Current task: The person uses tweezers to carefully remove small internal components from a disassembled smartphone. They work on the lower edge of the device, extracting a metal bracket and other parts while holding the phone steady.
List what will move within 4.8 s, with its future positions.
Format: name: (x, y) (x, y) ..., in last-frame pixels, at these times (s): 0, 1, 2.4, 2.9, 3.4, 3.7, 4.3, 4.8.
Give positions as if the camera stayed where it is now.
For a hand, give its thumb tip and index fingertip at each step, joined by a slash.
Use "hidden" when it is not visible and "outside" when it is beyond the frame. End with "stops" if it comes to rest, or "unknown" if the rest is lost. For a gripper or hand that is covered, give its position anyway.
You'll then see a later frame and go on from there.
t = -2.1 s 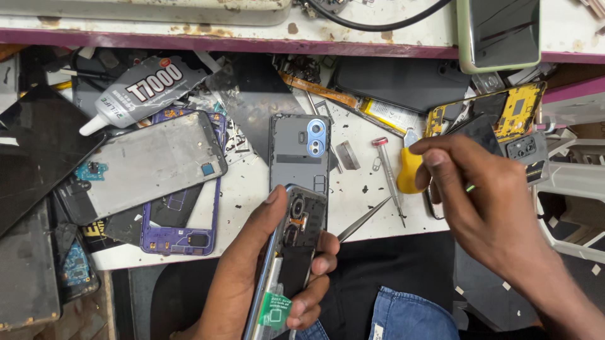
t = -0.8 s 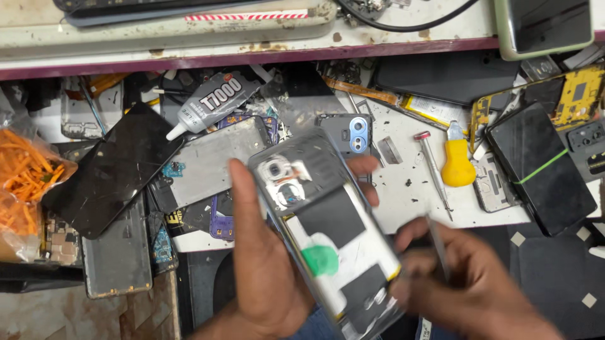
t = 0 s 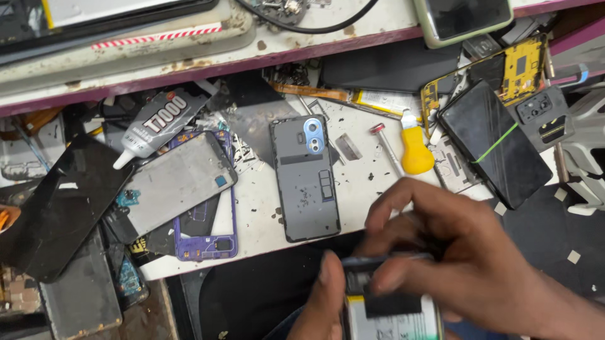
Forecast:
opened blue smartphone with exposed battery: (392, 316) (334, 317) (358, 317) (351, 312) (331, 306) (328, 304) (319, 317) (311, 324)
metal tweezers: hidden (387, 285) (412, 270) (403, 267) (365, 299) (347, 306) (334, 312) (331, 310)
left hand: (310, 252)/(402, 239) (242, 270)/(319, 246) (289, 264)/(359, 248) (278, 267)/(353, 251) (289, 323)/(351, 254) (312, 317)/(341, 254) (338, 315)/(330, 259) (323, 329)/(329, 264)
right hand: (382, 276)/(377, 232) (418, 312)/(402, 273) (407, 300)/(407, 259) (418, 275)/(421, 256) (385, 291)/(384, 266) (362, 304)/(369, 275) (343, 314)/(353, 292) (351, 310)/(342, 302)

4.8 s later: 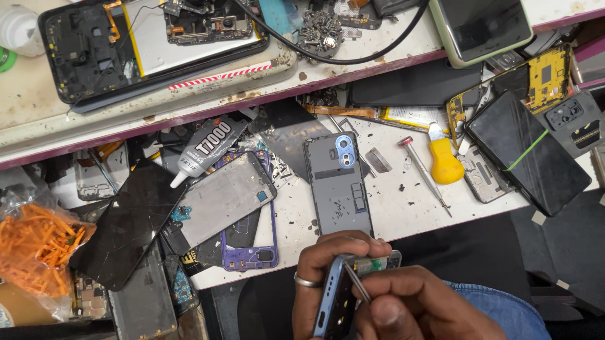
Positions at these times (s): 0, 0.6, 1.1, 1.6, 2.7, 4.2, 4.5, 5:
opened blue smartphone with exposed battery: (348, 297) (348, 301) (346, 301) (346, 298) (347, 302) (333, 307) stops
metal tweezers: (365, 295) (376, 292) (364, 289) (368, 283) (402, 264) stops
left hand: (359, 296)/(361, 249) (311, 327)/(360, 248) (315, 318)/(361, 249) (311, 312)/(362, 251) (294, 282)/(353, 239) (290, 280)/(360, 232) (296, 288)/(365, 238) (293, 288)/(366, 236)
right hand: (384, 296)/(376, 292) (389, 298)/(393, 279) (374, 292)/(380, 274) (379, 280)/(379, 279) (395, 276)/(372, 237) (396, 304)/(376, 267) (378, 305)/(340, 255) (404, 305)/(376, 270)

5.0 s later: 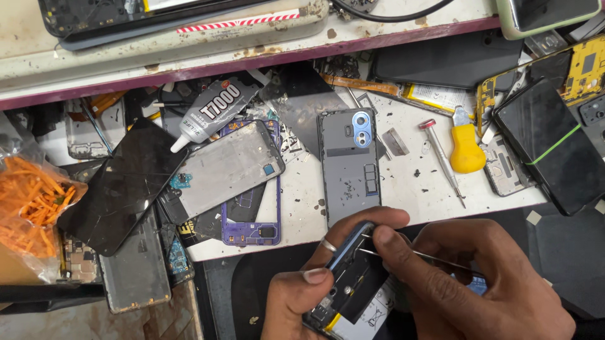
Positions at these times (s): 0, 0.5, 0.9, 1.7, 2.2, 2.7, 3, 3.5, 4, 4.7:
metal tweezers: (421, 256) (419, 255) (427, 268) (427, 260) (420, 257) (424, 260) (423, 260) (429, 261) (399, 253) (396, 252)
left hand: (315, 272)/(391, 220) (307, 273)/(380, 221) (316, 276)/(398, 228) (311, 276)/(391, 218) (311, 271)/(387, 222) (314, 266)/(389, 220) (314, 268)/(390, 220) (317, 270)/(398, 224) (324, 279)/(384, 223) (323, 282)/(377, 224)
right hand: (418, 292)/(393, 256) (413, 298)/(389, 250) (418, 316)/(399, 270) (413, 294)/(390, 247) (406, 297)/(369, 251) (412, 267)/(391, 232) (410, 304)/(387, 253) (423, 300)/(404, 255) (422, 281)/(407, 253) (416, 268)/(408, 228)

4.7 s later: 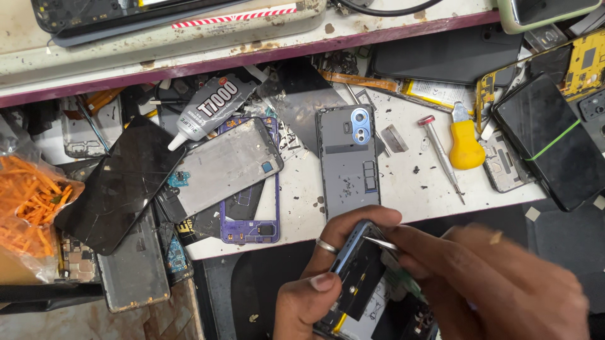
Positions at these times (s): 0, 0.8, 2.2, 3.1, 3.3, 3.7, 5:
left hand: (326, 280)/(379, 220) (322, 279)/(373, 218) (318, 269)/(376, 238) (308, 256)/(375, 212) (308, 258)/(380, 212) (317, 261)/(394, 226) (319, 252)/(388, 215)
right hand: (419, 265)/(411, 225) (411, 273)/(406, 238) (422, 275)/(419, 249) (421, 280)/(405, 237) (423, 282)/(402, 239) (425, 278)/(405, 242) (408, 264)/(405, 240)

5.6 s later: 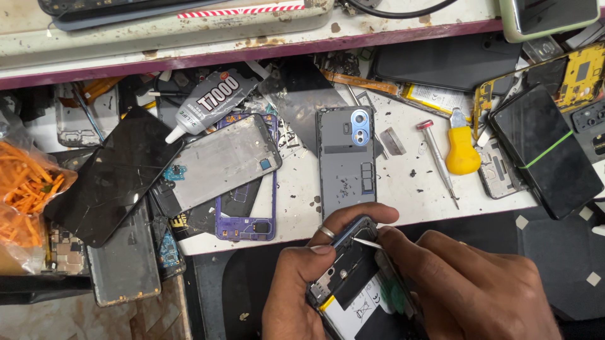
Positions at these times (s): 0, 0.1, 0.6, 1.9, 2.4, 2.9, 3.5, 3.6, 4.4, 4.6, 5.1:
opened blue smartphone with exposed battery: (367, 297) (364, 291) (364, 291) (358, 293) (355, 294) (356, 294) (351, 295) (351, 295) (357, 295) stops
metal tweezers: (384, 247) (383, 243) (391, 245) (386, 259) (386, 262) (392, 266) (385, 264) (383, 262) (389, 245) (370, 244) (373, 249)
left hand: (317, 249)/(380, 209) (316, 239)/(378, 206) (313, 244)/(365, 205) (309, 253)/(365, 214) (311, 256)/(365, 213) (313, 254)/(369, 213) (311, 256)/(363, 212) (315, 257)/(365, 215) (305, 246)/(362, 210) (299, 249)/(365, 212) (307, 255)/(372, 217)
right hand: (412, 278)/(391, 233) (413, 275)/(391, 233) (407, 267)/(395, 229) (388, 261)/(388, 245) (384, 261)/(393, 243) (372, 264)/(384, 246) (374, 270)/(375, 250) (378, 269)/(379, 247) (394, 261)/(394, 228) (394, 271)/(375, 228) (413, 279)/(384, 236)

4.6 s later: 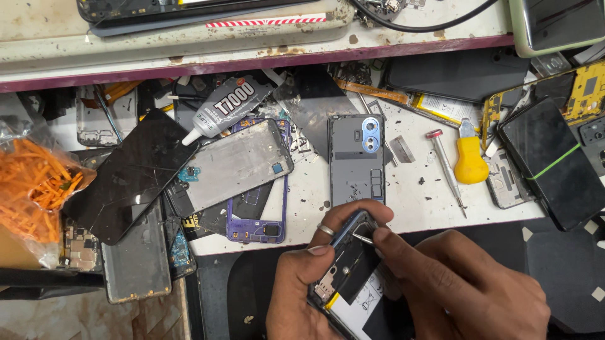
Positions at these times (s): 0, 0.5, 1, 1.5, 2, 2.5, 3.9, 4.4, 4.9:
metal tweezers: (380, 246) (382, 250) (396, 260) (394, 260) (396, 262) (397, 266) (399, 261) (404, 267) (487, 262)
left hand: (315, 246)/(377, 213) (323, 251)/(383, 218) (326, 249)/(382, 218) (331, 251)/(384, 219) (331, 252)/(382, 217) (330, 254)/(384, 219) (337, 255)/(386, 220) (328, 245)/(388, 222) (317, 218)/(394, 224)
right hand: (402, 272)/(385, 229) (421, 281)/(393, 237) (412, 264)/(403, 241) (405, 266)/(403, 248) (405, 267)/(401, 250) (413, 267)/(403, 245) (411, 271)/(406, 244) (413, 273)/(411, 238) (490, 256)/(492, 253)

